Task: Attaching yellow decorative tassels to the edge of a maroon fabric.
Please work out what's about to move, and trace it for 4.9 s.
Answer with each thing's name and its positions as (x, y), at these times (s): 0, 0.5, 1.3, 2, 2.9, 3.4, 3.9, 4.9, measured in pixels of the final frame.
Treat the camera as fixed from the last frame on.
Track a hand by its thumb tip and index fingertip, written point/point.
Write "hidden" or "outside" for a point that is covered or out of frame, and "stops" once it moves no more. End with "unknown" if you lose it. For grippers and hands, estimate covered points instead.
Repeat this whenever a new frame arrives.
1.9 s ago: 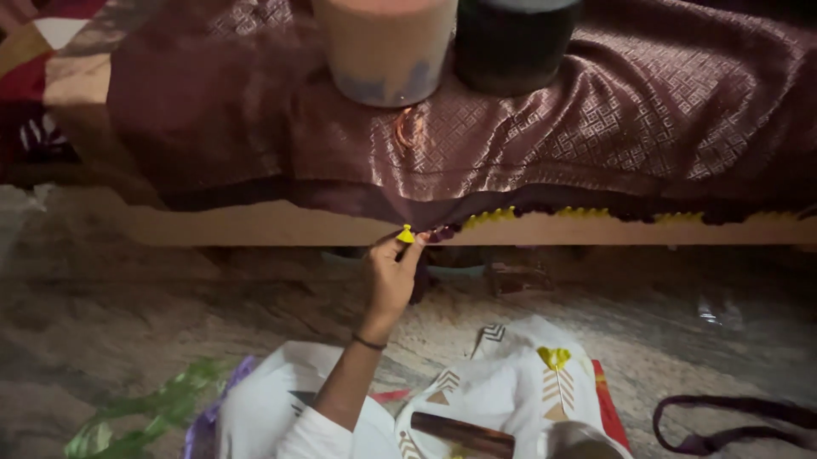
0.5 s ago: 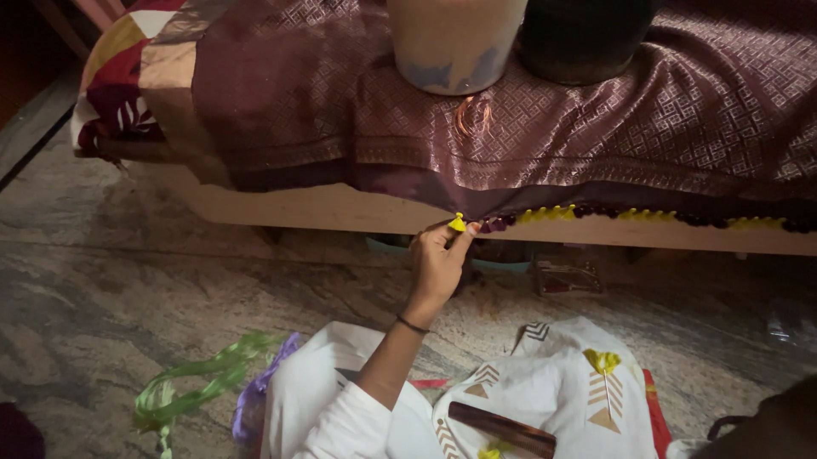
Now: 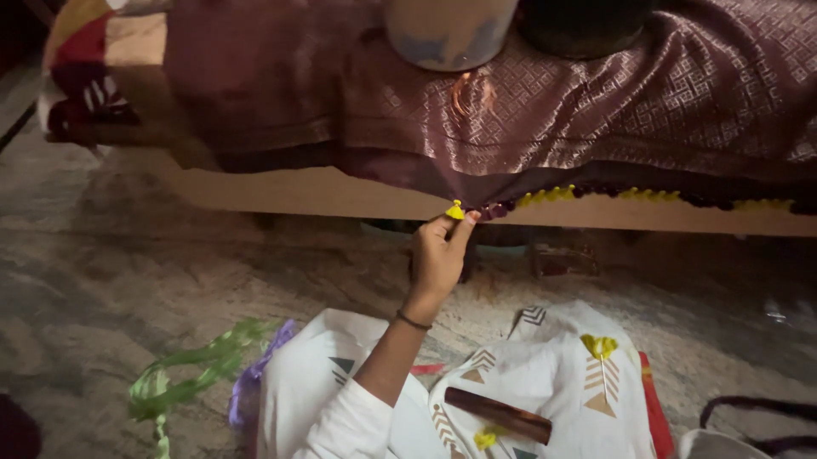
maroon silk thread bundle: (465, 261) (459, 259) (460, 259) (404, 265) (405, 265) (405, 271) (407, 271) (465, 265)
needle with thin copper thread: hidden (506, 221) (488, 223) hidden (477, 222) (476, 225) (475, 228) (480, 235)
left hand: (474, 213)/(471, 223) (475, 219)/(481, 219) (469, 223)/(477, 223) (467, 225)/(468, 224) (459, 224)/(463, 221) (465, 229)/(462, 224) (460, 225)/(466, 224) (467, 224)/(471, 225)

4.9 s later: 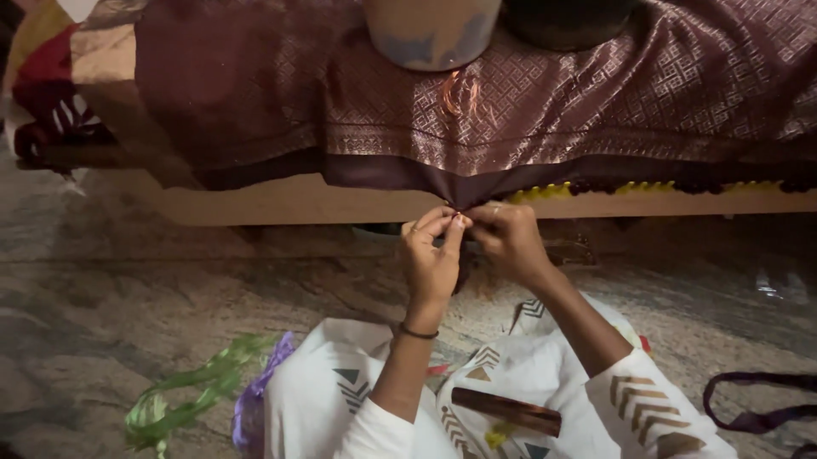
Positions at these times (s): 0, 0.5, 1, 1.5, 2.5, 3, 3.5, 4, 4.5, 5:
maroon silk thread bundle: (462, 261) (450, 253) (454, 242) (464, 252) (465, 248) (456, 263) (464, 259) (465, 249) (459, 256) (465, 251)
needle with thin copper thread: (474, 229) (477, 232) hidden hidden hidden (438, 192) (432, 190) (425, 189) stops
left hand: (461, 219)/(464, 219) (449, 223)/(459, 219) (465, 219)/(458, 218) (466, 218)/(463, 224) (462, 211)/(462, 203) (464, 218)/(463, 215) (463, 216)/(459, 217) (450, 213)/(444, 216) (449, 203)/(444, 208) (454, 207)/(454, 214)
right hand: (472, 227)/(466, 215) (498, 249)/(491, 249) (481, 271)/(476, 264) (482, 219)/(483, 208) (491, 206)/(483, 206) (483, 220)/(484, 217) (475, 229)/(477, 220) (487, 225)/(485, 226) (488, 219)/(482, 219) (492, 223)/(489, 223)

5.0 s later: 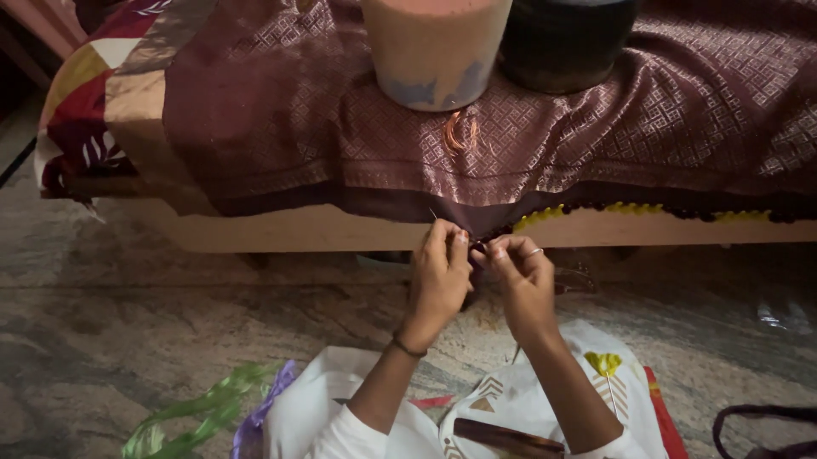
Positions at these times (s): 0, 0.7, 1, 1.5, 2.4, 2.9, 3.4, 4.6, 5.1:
small yellow tassel: hidden hidden hidden hidden hidden (480, 220) hidden (473, 246) (475, 239)
maroon silk thread bundle: (475, 274) (468, 281) (480, 268) (475, 274) (488, 266) (495, 250) (466, 264) (485, 268) (491, 283)
needle with thin copper thread: (434, 215) hidden hidden hidden hidden hidden (481, 242) (497, 266) hidden
left hand: (465, 233)/(465, 239) (468, 234)/(467, 231) (475, 235)/(468, 233) (470, 231)/(471, 232) (474, 209)/(476, 221) (423, 234)/(421, 242) (469, 225)/(475, 236) (476, 229)/(485, 238) (491, 259)/(493, 250)
right hand: (501, 249)/(498, 248) (484, 239)/(488, 230) (485, 236)/(484, 226) (483, 243)/(483, 232) (512, 219)/(516, 220) (518, 225)/(521, 224) (489, 260)/(491, 256) (507, 276)/(512, 263) unknown

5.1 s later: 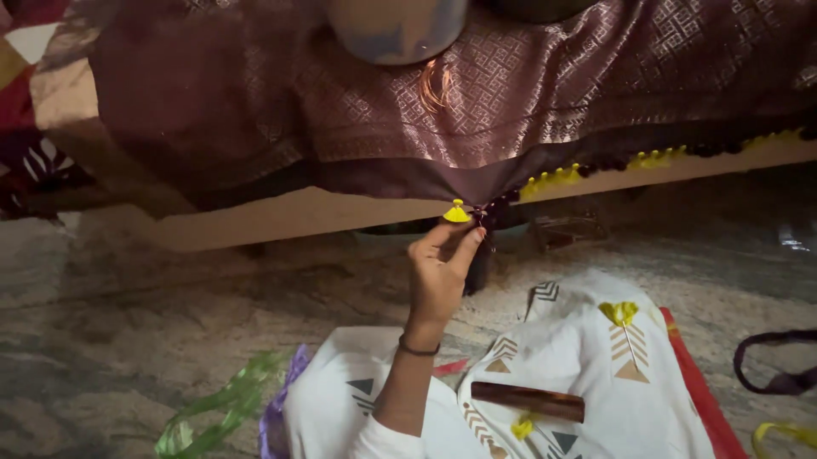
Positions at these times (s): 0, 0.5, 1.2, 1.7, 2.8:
large metal scissors: hidden hidden (563, 302) (564, 293) (560, 283)
small yellow tassel: (457, 213) (445, 199) (429, 193) (432, 194) (430, 200)
maroon silk thread bundle: (479, 258) (466, 245) (445, 244) stops
left hand: (476, 233)/(477, 222) (461, 219)/(463, 209) (444, 214)/(446, 206) (444, 215)/(443, 206) (440, 218)/(439, 205)

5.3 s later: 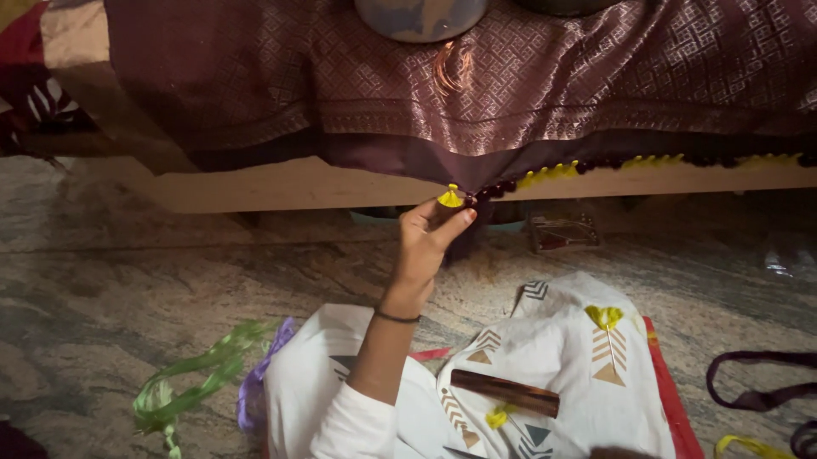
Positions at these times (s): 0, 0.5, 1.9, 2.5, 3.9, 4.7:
small yellow tassel: (451, 198) (467, 203) (460, 204) (455, 207) (470, 198) (464, 205)
maroon silk thread bundle: (467, 237) (483, 256) (466, 243) (478, 269) (480, 231) (480, 257)
left hand: (471, 217)/(471, 203) (481, 221)/(475, 217) (458, 214)/(460, 206) (478, 205)/(483, 211) (465, 208)/(472, 212) (488, 207)/(487, 213)

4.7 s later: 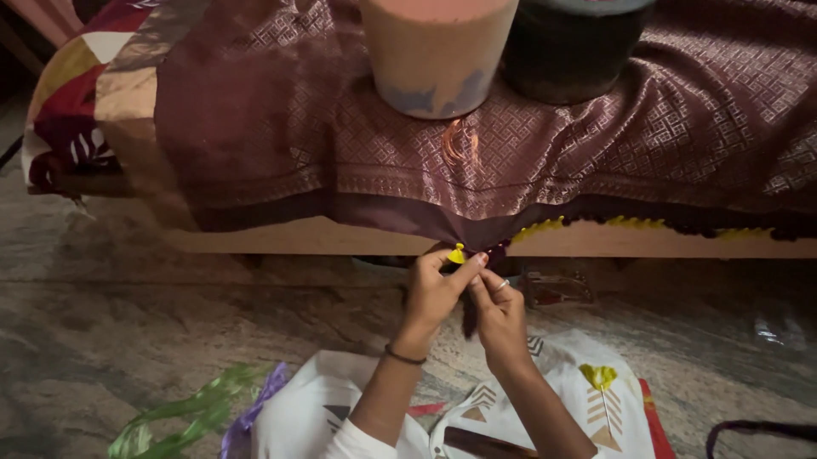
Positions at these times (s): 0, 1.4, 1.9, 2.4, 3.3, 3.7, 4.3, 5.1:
maroon silk thread bundle: (471, 306) (461, 275) (477, 295) (474, 303) (468, 301) (465, 294) (465, 306) (410, 295)
right hand: (474, 276)/(461, 267) (529, 224)/(523, 220) unknown

